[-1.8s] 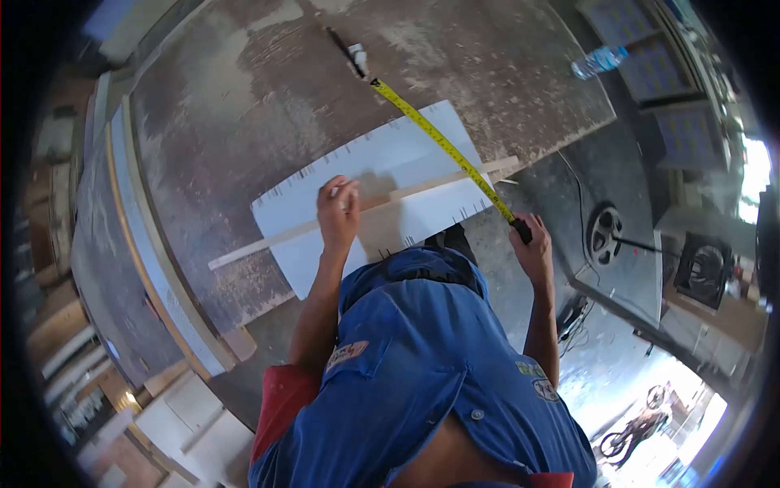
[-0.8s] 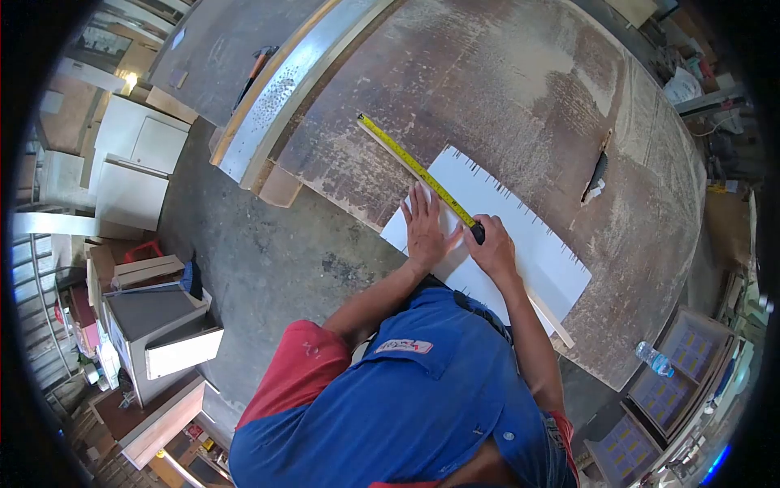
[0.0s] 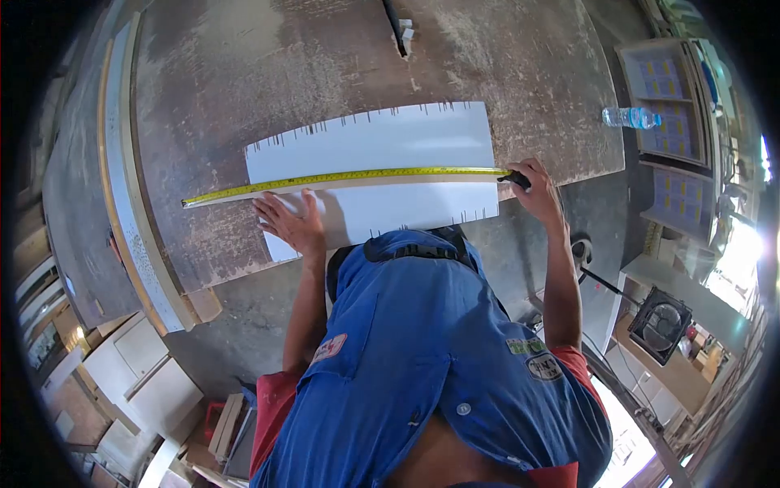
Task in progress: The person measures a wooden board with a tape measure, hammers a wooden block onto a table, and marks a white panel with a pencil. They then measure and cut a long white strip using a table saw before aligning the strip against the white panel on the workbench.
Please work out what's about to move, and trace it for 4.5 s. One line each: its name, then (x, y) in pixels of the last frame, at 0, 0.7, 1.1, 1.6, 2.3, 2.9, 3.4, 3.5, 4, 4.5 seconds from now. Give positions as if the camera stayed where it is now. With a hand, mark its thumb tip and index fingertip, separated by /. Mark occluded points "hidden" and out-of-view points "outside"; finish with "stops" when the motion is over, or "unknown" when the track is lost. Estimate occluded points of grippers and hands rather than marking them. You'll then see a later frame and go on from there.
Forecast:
black tape measure with yellow blade: (519, 181) (521, 181) (520, 180) (500, 193) (507, 218) (587, 168) (585, 161) stops
long thin wooden strip: (341, 184) (341, 184) (346, 184) (356, 182) (370, 180) (526, 81) (561, 80) stops
plastic water bottle: (631, 118) (631, 118) (631, 118) (631, 118) (631, 118) (631, 118) (629, 121) (634, 119) (497, 179) (256, 297)
left hand: (308, 188)/(263, 190) (308, 188)/(266, 188) (301, 190)/(262, 189) (270, 181)/(237, 181) (333, 178)/(338, 164) (518, 169)/(523, 149) (407, 290)/(399, 283) (408, 302)/(403, 297) (408, 337)/(403, 333) (394, 385)/(394, 382)
right hand: (514, 181)/(510, 162) (518, 182)/(513, 165) (515, 181)/(512, 162) (487, 191)/(506, 163) (498, 223)/(504, 206) (584, 168)/(587, 161) (627, 124)/(633, 118) (627, 108)/(640, 105) (500, 148)/(547, 112) (261, 313)/(242, 303)

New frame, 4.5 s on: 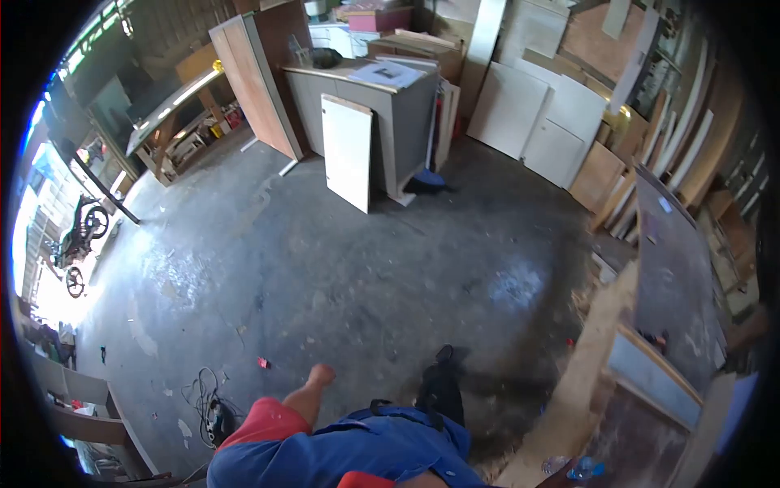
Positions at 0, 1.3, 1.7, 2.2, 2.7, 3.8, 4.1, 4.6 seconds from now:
plastic water bottle: (576, 470) (351, 54) (346, 52) hidden hidden hidden hidden hidden
long wooden saw fence with pale blue top: (656, 381) (656, 381) (656, 381) (656, 381) (656, 381) (659, 385) (666, 377) (691, 390)
left hand: (334, 373)/(332, 370) (331, 259)/(327, 265) (412, 245)/(409, 251) (379, 232)/(372, 242) (554, 297)/(553, 300) (620, 319)/(617, 318) (622, 316)/(615, 317) (643, 336)/(644, 336)
right hand: (567, 457)/(588, 467) (344, 57)/(352, 49) (336, 59)/(343, 54) (313, 137)/(309, 131) (386, 280)/(381, 284) (594, 419)/(576, 419) (620, 403)/(607, 408) (654, 418)/(646, 424)

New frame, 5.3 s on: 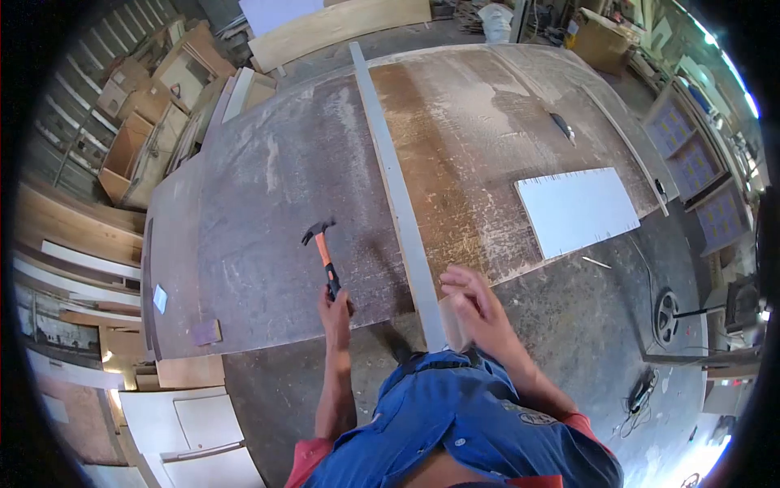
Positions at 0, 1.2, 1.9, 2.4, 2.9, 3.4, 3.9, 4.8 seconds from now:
long wooden saw fence with pale blue top: (395, 189) (403, 186) (390, 173) (386, 140) (375, 144) (380, 150) (421, 181) (444, 187)
orange and black claw hammer: (325, 257) (473, 251) (435, 262) (429, 135) (393, 111) (399, 136) (601, 250) (635, 230)
left hand: (343, 286)/(342, 286) (435, 284)/(415, 254) (419, 288)/(397, 260) (430, 269)/(390, 252) (427, 284)/(387, 262) (435, 272)/(399, 253) (479, 280)/(452, 244) (459, 319)/(455, 320)
right hand: (453, 293)/(452, 270) (480, 233)/(471, 250) (432, 240)/(433, 257) (431, 122)/(425, 129) (390, 102)/(382, 106) (403, 126)/(403, 135) (594, 261)/(593, 263) (629, 244)/(628, 245)

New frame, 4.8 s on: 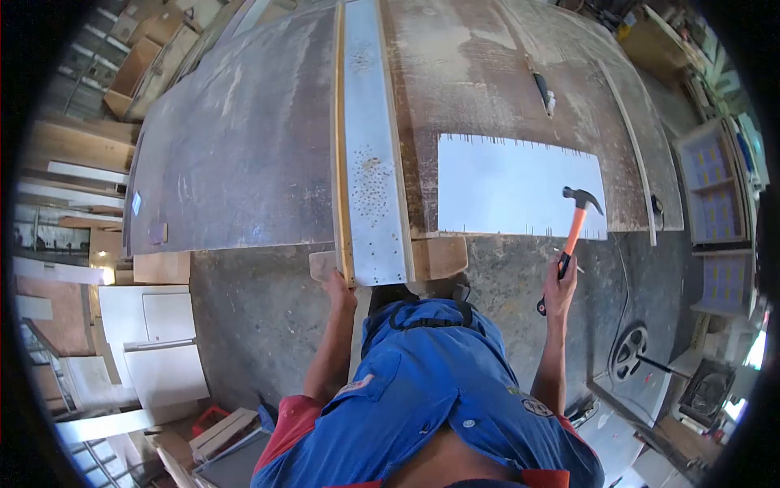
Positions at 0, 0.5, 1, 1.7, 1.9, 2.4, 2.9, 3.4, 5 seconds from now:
black tape measure with yellow blade: (657, 206) (657, 206) (657, 206) (657, 206) (657, 206) (657, 206) (657, 206) (657, 206) (509, 200)
white panel with marked edges: (522, 187) (522, 187) (522, 187) (517, 198) (522, 191) (528, 169) (267, 132) (266, 159) (266, 151)
long wooden saw fence with pale blue top: (369, 128) (386, 123) (376, 123) (366, 124) stops
orange and black claw hammer: (572, 240) (340, 204) (290, 183) (304, 188) stops
left hand: (335, 265)/(336, 264) (340, 267)/(344, 276) (345, 271)/(350, 278) (388, 229)/(367, 217) (469, 215)/(441, 189) (443, 205)/(449, 205) (257, 215)/(253, 213) (275, 206)/(261, 220) (530, 152)/(525, 152)
right hand: (554, 254)/(555, 255) (359, 213)/(348, 193) (343, 190)/(338, 182) (601, 226)/(607, 224) (602, 226)/(600, 227) (639, 184)/(627, 177) (507, 230)/(505, 215) (598, 231)/(603, 224) (601, 94)/(592, 89)

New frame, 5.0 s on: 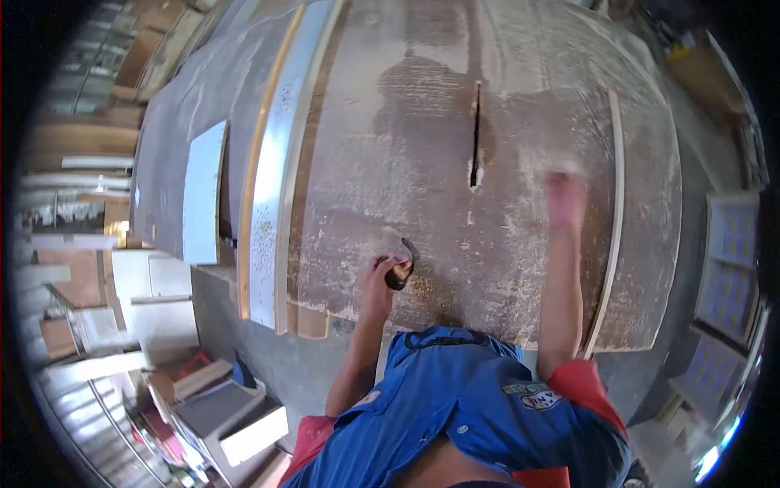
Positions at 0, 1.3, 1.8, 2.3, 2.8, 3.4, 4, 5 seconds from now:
black tape measure with yellow blade: (396, 277) (587, 201) (553, 183) (553, 172) (562, 168) (533, 156) (523, 153) hidden
long wooden saw fence with pale blue top: (275, 152) (277, 165) (277, 156) (274, 155) (272, 153) (253, 157) (245, 155) hidden
left hand: (388, 256)/(391, 250) (298, 163)/(289, 152) (273, 317)/(258, 320) (293, 313)/(270, 319) (257, 309)/(266, 298) (238, 301)/(245, 291) (235, 299)/(243, 292) unknown
right hand: (560, 171)/(552, 156) (575, 199)/(568, 179) (551, 191)/(548, 174) (548, 189)/(548, 172) (545, 187)/(543, 171) (502, 179)/(498, 162) stops

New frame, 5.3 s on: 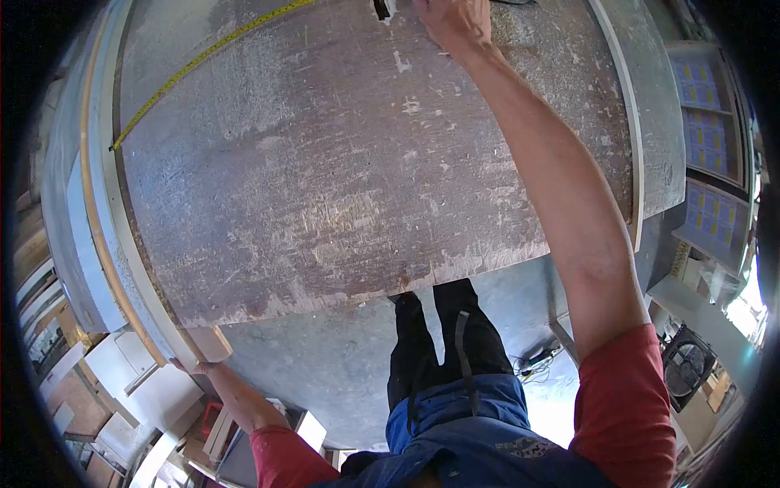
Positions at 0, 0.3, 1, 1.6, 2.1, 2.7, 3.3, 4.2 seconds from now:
black tape measure with yellow blade: hidden hidden hidden hidden hidden hidden outside (219, 247)
long wooden saw fence with pale blue top: hidden hidden hidden hidden hidden hidden (92, 208) (104, 233)
right hand: outside outside outside outside outside outside outside (209, 248)/(190, 221)

